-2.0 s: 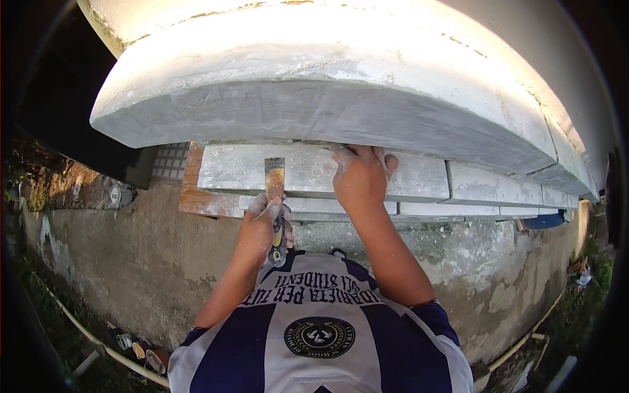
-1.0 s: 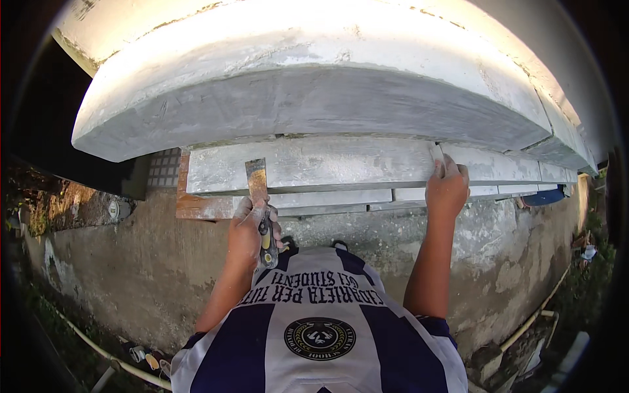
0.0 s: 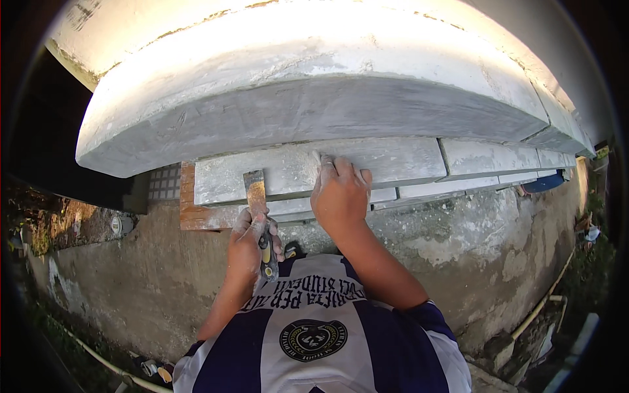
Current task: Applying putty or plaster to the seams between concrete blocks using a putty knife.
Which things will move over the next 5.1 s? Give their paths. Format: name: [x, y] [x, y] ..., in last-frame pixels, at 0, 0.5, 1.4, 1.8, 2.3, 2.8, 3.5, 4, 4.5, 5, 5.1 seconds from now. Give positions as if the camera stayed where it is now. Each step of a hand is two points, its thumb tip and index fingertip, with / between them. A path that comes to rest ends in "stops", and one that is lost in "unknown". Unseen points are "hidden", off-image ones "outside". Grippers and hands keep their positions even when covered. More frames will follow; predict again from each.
rusty putty knife with black and yellow handle: [260, 220] [257, 221] [261, 216] [262, 215] [258, 220] [253, 224] [235, 230] [231, 232] [228, 240] stops
small white plastic spreader: [323, 159] [368, 161] [409, 150] [360, 153] [412, 148] [431, 148] [398, 148] [338, 149] [288, 164] [368, 156] [318, 167]
left hand: [260, 213]/[265, 216] [257, 215]/[264, 216] [261, 208]/[269, 203] [263, 207]/[269, 202] [257, 213]/[266, 207] [252, 216]/[261, 219] [235, 224]/[244, 224] [231, 230]/[240, 226] [229, 237]/[237, 233] [228, 240]/[235, 232] [230, 237]/[238, 227]
right hand: [329, 171]/[334, 158] [370, 176]/[377, 164] [412, 156]/[417, 150] [366, 166]/[369, 156] [408, 148]/[414, 148] [432, 157]/[437, 159] [400, 156]/[405, 154] [341, 156]/[348, 153] [292, 178]/[298, 167] [371, 170]/[375, 159] [331, 177]/[332, 165]

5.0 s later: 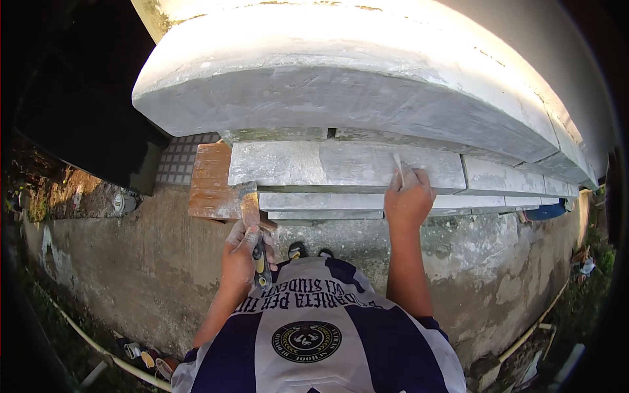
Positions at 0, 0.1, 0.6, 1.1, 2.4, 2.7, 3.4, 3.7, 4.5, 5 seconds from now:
rusty putty knife with black and yellow handle: [254, 231] [258, 228] [260, 225] [262, 220] [249, 223] [248, 224] [248, 226] [247, 229] [243, 231] [236, 230]
small white plastic spreader: [398, 162] [353, 165] [426, 160] [420, 159] [338, 150] [275, 144] [291, 150] [293, 149] [374, 154] [266, 142]
left hand: [254, 227]/[261, 220] [259, 223]/[266, 214] [261, 214]/[267, 207] [262, 212]/[267, 212] [252, 220]/[257, 223] [252, 223]/[257, 224] [251, 225]/[256, 223] [251, 227]/[256, 226] [247, 230]/[251, 230] [239, 229]/[244, 231]
right hand: [399, 175]/[404, 165] [364, 177]/[366, 166] [427, 170]/[430, 164] [432, 174]/[426, 157] [350, 156]/[352, 146] [291, 147]/[288, 142] [305, 159]/[298, 148] [296, 153]/[295, 145] [374, 160]/[380, 155] [266, 153]/[275, 158]

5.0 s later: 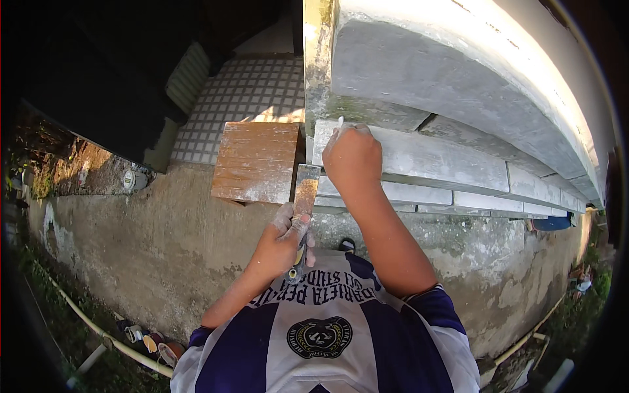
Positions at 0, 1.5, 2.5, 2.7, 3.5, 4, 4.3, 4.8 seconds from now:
rusty putty knife with black and yellow handle: [302, 216] [289, 220] [282, 220] [278, 222] [304, 210] [305, 211] [309, 208] [307, 205]
small white plastic spreader: [340, 124] [392, 137] [362, 129] [450, 153] [456, 161] [412, 141] [461, 152] [472, 159]
left hand: [308, 216]/[310, 218] [293, 221]/[296, 218] [285, 219]/[290, 220] [283, 221]/[286, 221] [308, 206]/[313, 207] [309, 205]/[314, 205] [313, 201]/[317, 203] [312, 200]/[315, 203]
right hand: [340, 135]/[347, 141] [391, 147]/[396, 144] [364, 140]/[369, 137] [450, 160]/[454, 158] [454, 167]/[457, 163] [417, 152]/[419, 143] [460, 161]/[462, 156] [476, 167]/[479, 159]

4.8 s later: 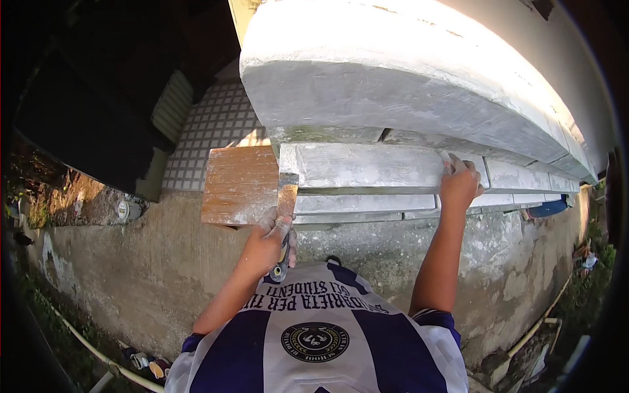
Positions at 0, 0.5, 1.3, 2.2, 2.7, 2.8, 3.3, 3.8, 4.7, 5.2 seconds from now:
rusty putty knife with black and yellow handle: [284, 222] [283, 226] [280, 231] [276, 234] [271, 236] [270, 236] [268, 239] [268, 238] [271, 236] [282, 229]
small white plastic spreader: [445, 158] [378, 150] [377, 148] [278, 152] [316, 153] [270, 151] [341, 159] [390, 164] [318, 153] [403, 159]
left hand: [288, 217]/[292, 220] [289, 222]/[292, 223] [284, 231]/[286, 231] [281, 234]/[284, 229] [276, 238]/[278, 231] [274, 238]/[277, 233] [273, 242]/[274, 238] [273, 238]/[276, 236] [277, 237]/[279, 236] [287, 228]/[289, 228]
right hand: [450, 165]/[453, 157] [378, 159]/[381, 153] [382, 160]/[379, 150] [291, 154]/[288, 145] [319, 159]/[318, 149] [281, 158]/[281, 154] [340, 170]/[345, 159] [388, 171]/[391, 164] [326, 154]/[322, 147] [403, 166]/[408, 159]

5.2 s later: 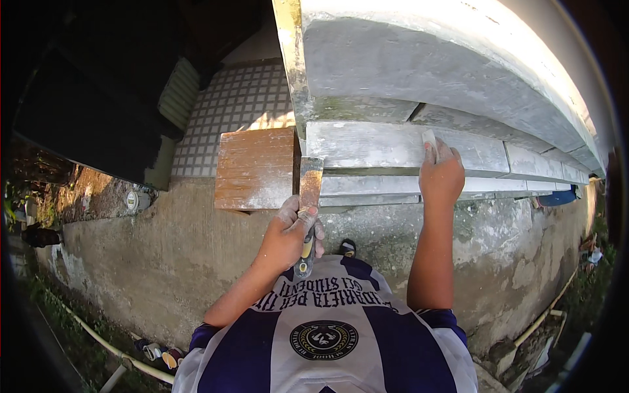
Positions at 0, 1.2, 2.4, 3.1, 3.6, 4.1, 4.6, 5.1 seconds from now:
rusty putty knife with black and yellow handle: [308, 211] [323, 194] [364, 185] [374, 189] [373, 190] [368, 192] [354, 194] [349, 194]
small white plastic spreader: [429, 140] [423, 141] [433, 147] [415, 158] [408, 161] [444, 159] [465, 163] [438, 160]
left hand: [314, 210]/[315, 211] [331, 193]/[332, 196] [370, 185]/[368, 188] [379, 190]/[380, 194] [380, 188]/[380, 197] [372, 190]/[374, 200] [361, 190]/[360, 200] [355, 192]/[353, 202]
right hand: [430, 148]/[434, 141] [426, 150]/[429, 140] [434, 158]/[438, 150] [420, 174]/[425, 161] [411, 178]/[417, 162] [439, 170]/[451, 159] [458, 166]/[467, 158] [430, 159]/[441, 144]

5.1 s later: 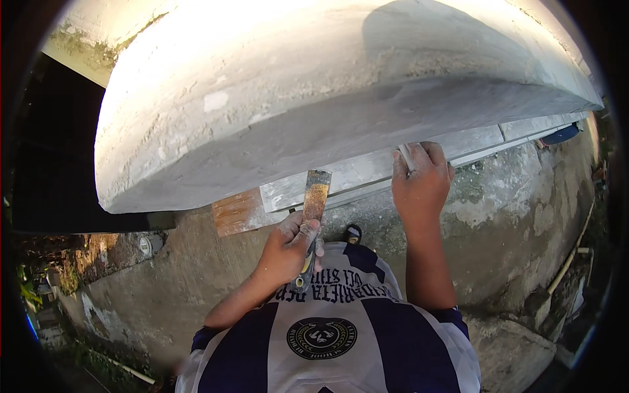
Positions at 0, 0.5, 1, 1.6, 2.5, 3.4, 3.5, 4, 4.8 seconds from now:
rusty putty knife with black and yellow handle: [312, 223] [307, 228] [298, 233] [282, 241] [269, 243] [304, 251] [308, 252] [307, 256] [295, 253]
small white plastic spreader: [406, 156] [397, 162] [311, 169] [304, 160] [315, 162] [320, 156] [296, 179] [276, 189] [354, 134]
left hand: [316, 221]/[320, 228] [313, 223]/[318, 230] [303, 232]/[310, 233] [287, 238]/[295, 236] [273, 240]/[282, 237] [307, 246]/[315, 242] [310, 247]/[318, 244] [309, 252]/[315, 246] [299, 252]/[304, 246]
right hand: [396, 158]/[405, 137] [390, 164]/[400, 148] [316, 175]/[317, 167] [313, 171]/[314, 156] [311, 183]/[315, 169] [334, 167]/[330, 153] [315, 183]/[309, 170] [290, 198]/[285, 184] [364, 143]/[364, 129]

